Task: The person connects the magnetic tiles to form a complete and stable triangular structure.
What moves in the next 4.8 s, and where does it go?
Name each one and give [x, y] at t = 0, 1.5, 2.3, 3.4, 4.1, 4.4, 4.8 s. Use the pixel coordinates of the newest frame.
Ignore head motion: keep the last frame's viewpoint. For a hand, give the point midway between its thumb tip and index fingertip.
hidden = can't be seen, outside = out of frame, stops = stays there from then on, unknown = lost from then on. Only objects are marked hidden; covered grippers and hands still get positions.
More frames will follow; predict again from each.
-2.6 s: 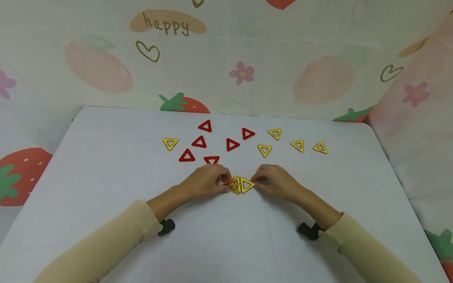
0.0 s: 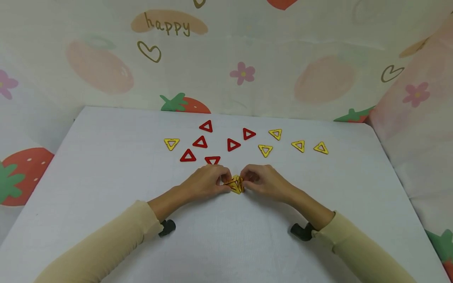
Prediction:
yellow and red magnetic tile pyramid: [234, 185] [238, 184] [254, 179] [273, 174] stops
yellow triangular magnetic tile: [241, 184] [241, 182] [256, 178] hidden hidden hidden hidden
left hand: [228, 184] [233, 182] [224, 171] [193, 179] [193, 181] stops
right hand: [238, 180] [236, 182] [252, 177] [264, 166] [230, 158] [219, 159] [213, 158]

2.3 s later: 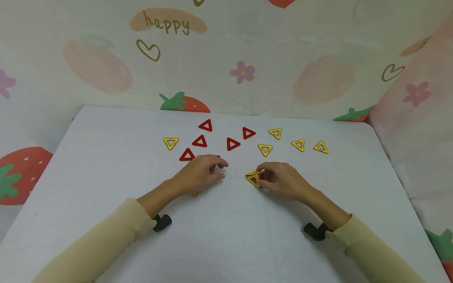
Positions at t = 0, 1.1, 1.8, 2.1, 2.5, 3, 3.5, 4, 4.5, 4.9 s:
yellow and red magnetic tile pyramid: [253, 178] [273, 175] stops
yellow triangular magnetic tile: [195, 193] [195, 193] [195, 193] [195, 193] [195, 186] [197, 184] [197, 182] [198, 180] [198, 178] [199, 177]
red triangular magnetic tile: [212, 160] [212, 160] [212, 160] [212, 160] [212, 160] [212, 161] [212, 162] [212, 165] [214, 170] [215, 173]
left hand: [223, 170] [192, 178] [193, 180] [194, 181] [195, 182] [198, 181] [197, 179] [197, 178] [199, 176] [200, 175]
right hand: [252, 176] [264, 165] [230, 158] [219, 158] [213, 158] [212, 157] [212, 159] [211, 162] [213, 167] [214, 170]

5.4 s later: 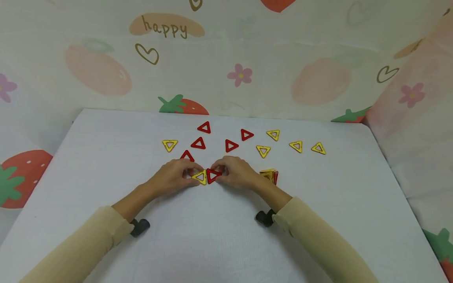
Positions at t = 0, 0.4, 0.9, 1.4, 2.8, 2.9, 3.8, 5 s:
red triangular magnetic tile: [213, 175] [213, 175] [212, 175] [212, 175] [207, 171] [207, 172] [206, 172] [201, 173]
right hand: [212, 173] [211, 173] [216, 172] [216, 172] [207, 170] [207, 171] [209, 174] [228, 146]

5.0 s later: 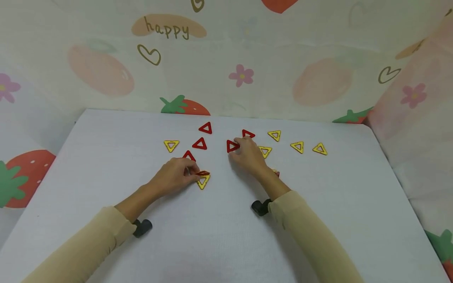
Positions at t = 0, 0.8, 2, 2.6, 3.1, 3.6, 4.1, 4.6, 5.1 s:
red triangular magnetic tile: [232, 146] [229, 148] [227, 163] [224, 172] [219, 179] stops
right hand: [229, 146] [227, 147] [225, 160] [222, 169] [217, 175] [215, 176] [218, 179] stops

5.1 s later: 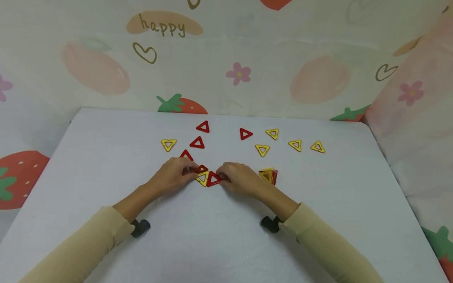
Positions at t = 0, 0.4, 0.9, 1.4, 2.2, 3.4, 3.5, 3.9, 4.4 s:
right hand: [216, 178] [216, 177] [213, 174] [209, 173] [207, 176] [208, 173] stops

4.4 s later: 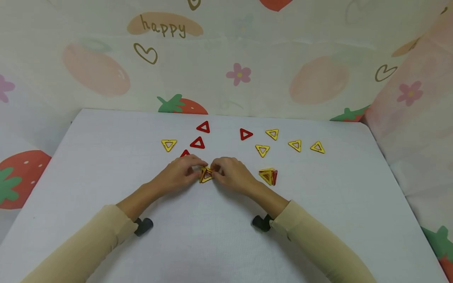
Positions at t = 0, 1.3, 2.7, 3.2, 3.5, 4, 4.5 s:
red triangular magnetic tile: [245, 134] [245, 134] [241, 138] [237, 144] [235, 148] [230, 155] [225, 161]
right hand: [210, 171] [240, 133] [239, 139] [235, 143] [233, 146] [228, 153] [223, 158]

